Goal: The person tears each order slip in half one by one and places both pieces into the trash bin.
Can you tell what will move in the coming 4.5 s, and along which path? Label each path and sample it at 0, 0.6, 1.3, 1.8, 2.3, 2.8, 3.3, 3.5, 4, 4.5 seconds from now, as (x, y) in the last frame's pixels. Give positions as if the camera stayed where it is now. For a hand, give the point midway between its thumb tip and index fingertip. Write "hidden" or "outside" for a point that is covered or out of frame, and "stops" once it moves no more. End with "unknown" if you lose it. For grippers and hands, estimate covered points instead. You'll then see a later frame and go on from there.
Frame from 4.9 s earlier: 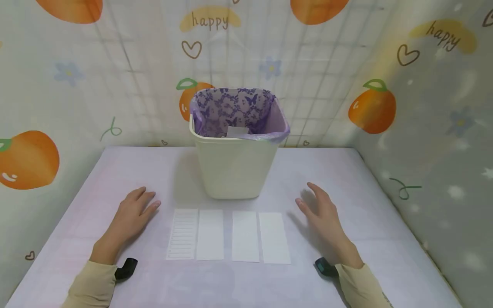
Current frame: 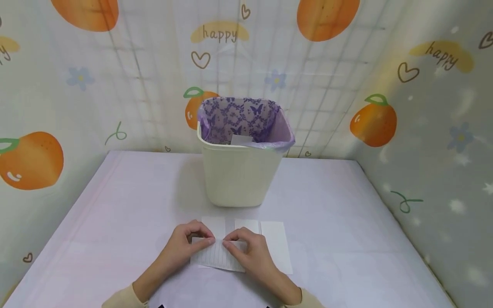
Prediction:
white paper order slip: (219, 254) (218, 254) (223, 246) (230, 227) (235, 206) (242, 193) (247, 178) (247, 168) (247, 142) (254, 122)
left hand: (231, 235) (232, 237) (236, 229) (243, 210) (248, 190) (256, 177) (260, 161) (259, 153) (259, 127) (266, 109)
right hand: (241, 238) (242, 239) (246, 230) (253, 214) (259, 192) (266, 179) (271, 164) (271, 155) (271, 128) (276, 109)

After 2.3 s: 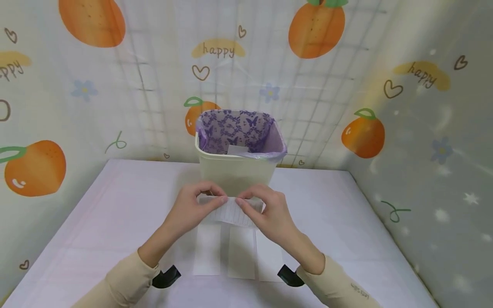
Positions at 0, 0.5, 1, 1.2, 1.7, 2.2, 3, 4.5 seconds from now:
white paper order slip: (230, 211) (237, 199) (242, 185) (241, 175) (241, 151) (249, 133) (246, 129) (243, 130)
left hand: (243, 196) (250, 184) (254, 169) (254, 161) (254, 137) (260, 121) (261, 117) (258, 125)
right hand: (253, 199) (260, 186) (264, 172) (265, 164) (265, 139) (270, 121) (267, 117) (272, 111)

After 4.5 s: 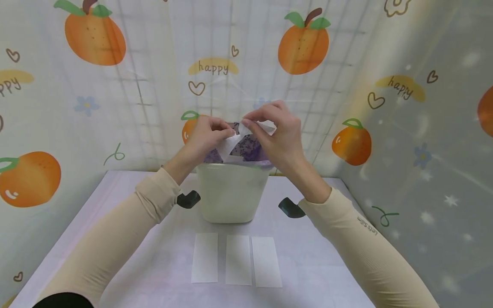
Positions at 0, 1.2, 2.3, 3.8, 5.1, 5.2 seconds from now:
left hand: (250, 134) (241, 136) (214, 128) (202, 161) (207, 191) (208, 194)
right hand: (260, 122) (265, 127) (303, 142) (302, 186) (292, 205) (293, 206)

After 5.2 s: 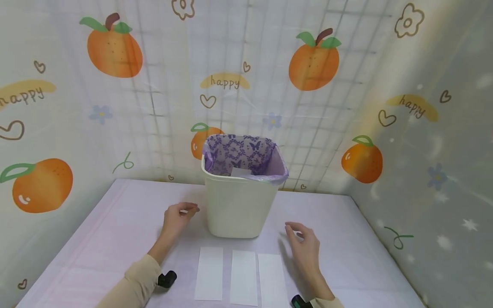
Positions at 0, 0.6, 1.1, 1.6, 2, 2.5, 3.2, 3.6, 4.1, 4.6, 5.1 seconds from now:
white paper order slip: (210, 273) (210, 273) (210, 273) (210, 273) (210, 273) (210, 273) (209, 273) (211, 275) (220, 262) (228, 261) (231, 266)
left hand: (214, 205) (213, 215) (217, 219) (224, 226) (231, 233) (235, 247) (234, 257) (233, 262) (235, 251) (242, 249) (247, 251)
right hand: (301, 222) (299, 224) (300, 224) (288, 230) (265, 240) (260, 247) (259, 247) (259, 248) (259, 248) (260, 251) (256, 253)

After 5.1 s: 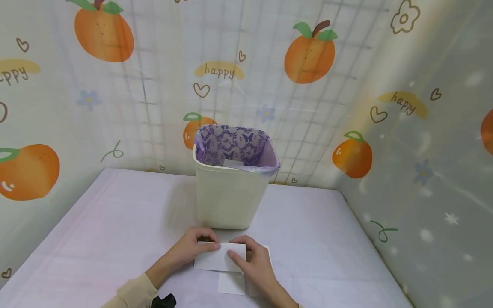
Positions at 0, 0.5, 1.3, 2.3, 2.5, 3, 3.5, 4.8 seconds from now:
white paper order slip: (220, 257) (224, 260) (225, 262) (228, 247) (229, 243) (233, 230) (236, 215) (238, 175)
left hand: (236, 242) (242, 246) (242, 247) (246, 231) (247, 227) (251, 215) (253, 200) (255, 159)
right hand: (246, 244) (245, 248) (245, 248) (249, 233) (251, 229) (255, 217) (258, 203) (261, 162)

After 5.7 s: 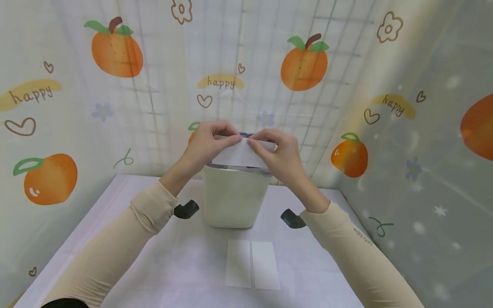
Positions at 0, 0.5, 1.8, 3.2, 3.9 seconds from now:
white paper order slip: (243, 153) (243, 143) (244, 134) (233, 149) hidden
left hand: (256, 140) (259, 131) (260, 118) (255, 134) (245, 135)
right hand: (265, 142) (265, 130) (265, 121) (275, 110) (289, 124)

